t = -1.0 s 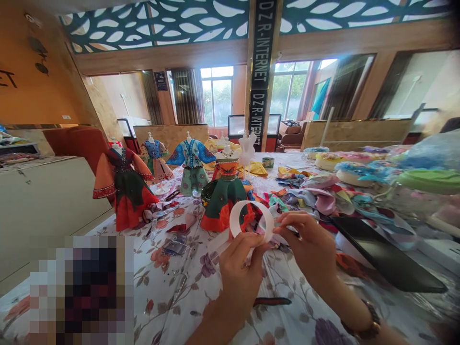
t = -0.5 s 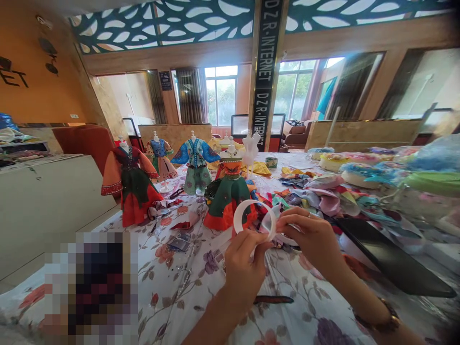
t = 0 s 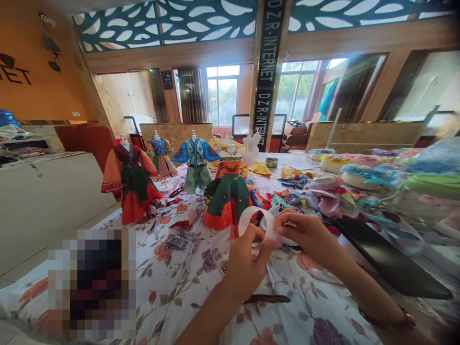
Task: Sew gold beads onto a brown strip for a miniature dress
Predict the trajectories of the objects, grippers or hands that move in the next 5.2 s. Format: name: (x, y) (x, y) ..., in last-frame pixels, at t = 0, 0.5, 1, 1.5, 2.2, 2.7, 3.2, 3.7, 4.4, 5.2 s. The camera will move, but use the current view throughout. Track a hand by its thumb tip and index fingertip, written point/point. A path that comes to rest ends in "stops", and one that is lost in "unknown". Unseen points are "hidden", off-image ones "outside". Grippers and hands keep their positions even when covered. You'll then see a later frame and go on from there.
white tape roll: (257, 228) (257, 233) (256, 238) (268, 241) (269, 238) (272, 239) stops
left hand: (275, 240)/(267, 246) (273, 239)/(271, 253) (271, 244)/(263, 262) (289, 253)/(285, 266) (265, 271)/(272, 260) (238, 260)/(243, 262) (238, 257)/(244, 260) unknown
right hand: (275, 229)/(278, 235) (274, 235)/(277, 240) (271, 239)/(279, 244) (281, 220)/(278, 227) (257, 241)/(256, 245) (251, 251)/(239, 250) (254, 258)/(238, 252) (254, 260)/(239, 254) (245, 248)/(237, 246) (247, 243)/(237, 233)

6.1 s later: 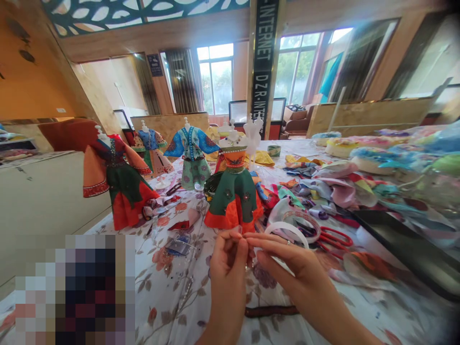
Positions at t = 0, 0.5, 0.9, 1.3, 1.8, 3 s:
brown fabric strip: (272, 310) (272, 310) (272, 310) (272, 310) (272, 310) (248, 308)
left hand: (248, 235)/(243, 241) (245, 238)/(248, 244) (251, 241)/(256, 248) (251, 268)/(258, 275) outside/(261, 336) (225, 292)/(232, 305)
right hand: (257, 253)/(242, 239) (260, 249)/(247, 241) (262, 249)/(265, 253) (260, 252)/(261, 258) (259, 292)/(260, 299) (244, 298)/(223, 300)

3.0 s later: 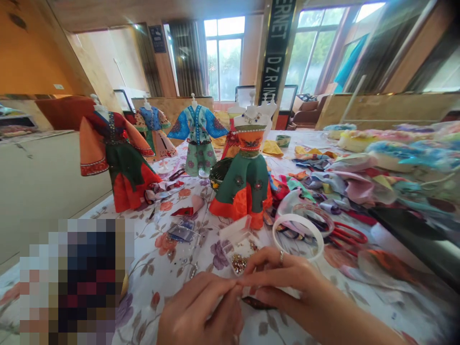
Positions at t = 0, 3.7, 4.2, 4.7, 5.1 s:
brown fabric strip: (262, 304) (267, 307) (274, 305) (273, 303) (270, 305)
right hand: (254, 290)/(232, 291) (269, 288)/(259, 303) (262, 292)/(264, 299) (265, 292)/(267, 307) (257, 287)/(258, 298)

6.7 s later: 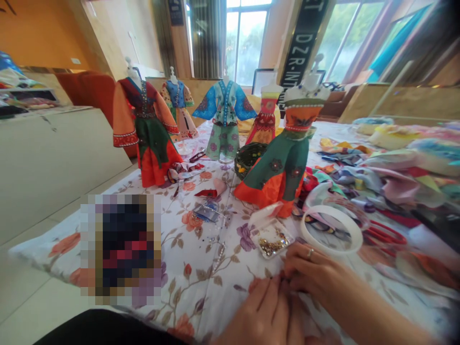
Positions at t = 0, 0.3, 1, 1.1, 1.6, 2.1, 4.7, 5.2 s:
brown fabric strip: hidden (295, 289) (305, 286) (307, 285) (311, 281) (310, 282) (302, 282) (302, 282)
left hand: (292, 313)/(295, 297) (311, 329)/(297, 301) outside/(299, 301) outside/(298, 301) outside/(298, 302) (312, 338)/(298, 304) unknown
right hand: (291, 278)/(289, 292) (297, 272)/(287, 283) (296, 271)/(290, 280) (296, 271)/(289, 277) (295, 275)/(291, 275) (293, 275)/(290, 279) unknown

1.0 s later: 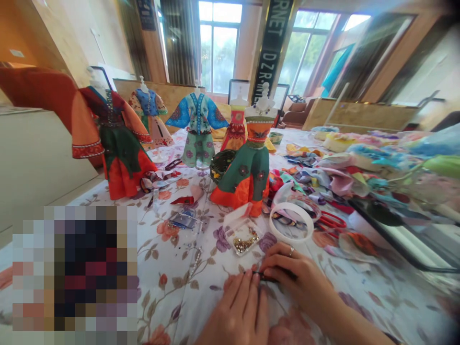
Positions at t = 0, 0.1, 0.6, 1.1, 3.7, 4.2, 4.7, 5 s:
left hand: (282, 326)/(266, 291) (279, 324)/(265, 291) (278, 325)/(266, 292) (273, 319)/(266, 294) unknown

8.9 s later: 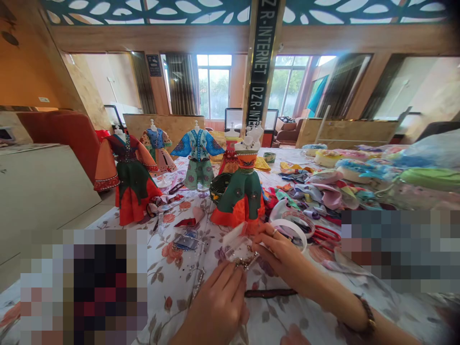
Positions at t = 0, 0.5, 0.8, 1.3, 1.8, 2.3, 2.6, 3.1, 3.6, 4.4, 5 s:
white tape roll: (287, 237) (287, 237) (287, 237) (287, 237) (287, 237) (287, 237) (286, 238) (287, 238) (282, 233) (241, 261) (237, 256)
left hand: (242, 292)/(248, 278) (247, 277)/(253, 269) (251, 289)/(257, 268) (245, 285)/(251, 265) (246, 263)/(251, 287) (244, 264)/(242, 272) (244, 262)/(242, 270) (244, 261)/(242, 267) (255, 283)/(257, 287) (253, 289)/(263, 300) (251, 276)/(254, 293)
right hand: (256, 244)/(252, 253) (249, 250)/(250, 264) (249, 255)/(248, 267) (250, 258)/(244, 265) (253, 278)/(237, 272) (253, 277)/(236, 270) (275, 228)/(267, 227) (296, 256)/(293, 247) (292, 233)/(291, 237) (266, 244)/(260, 227) (267, 270)/(252, 268)

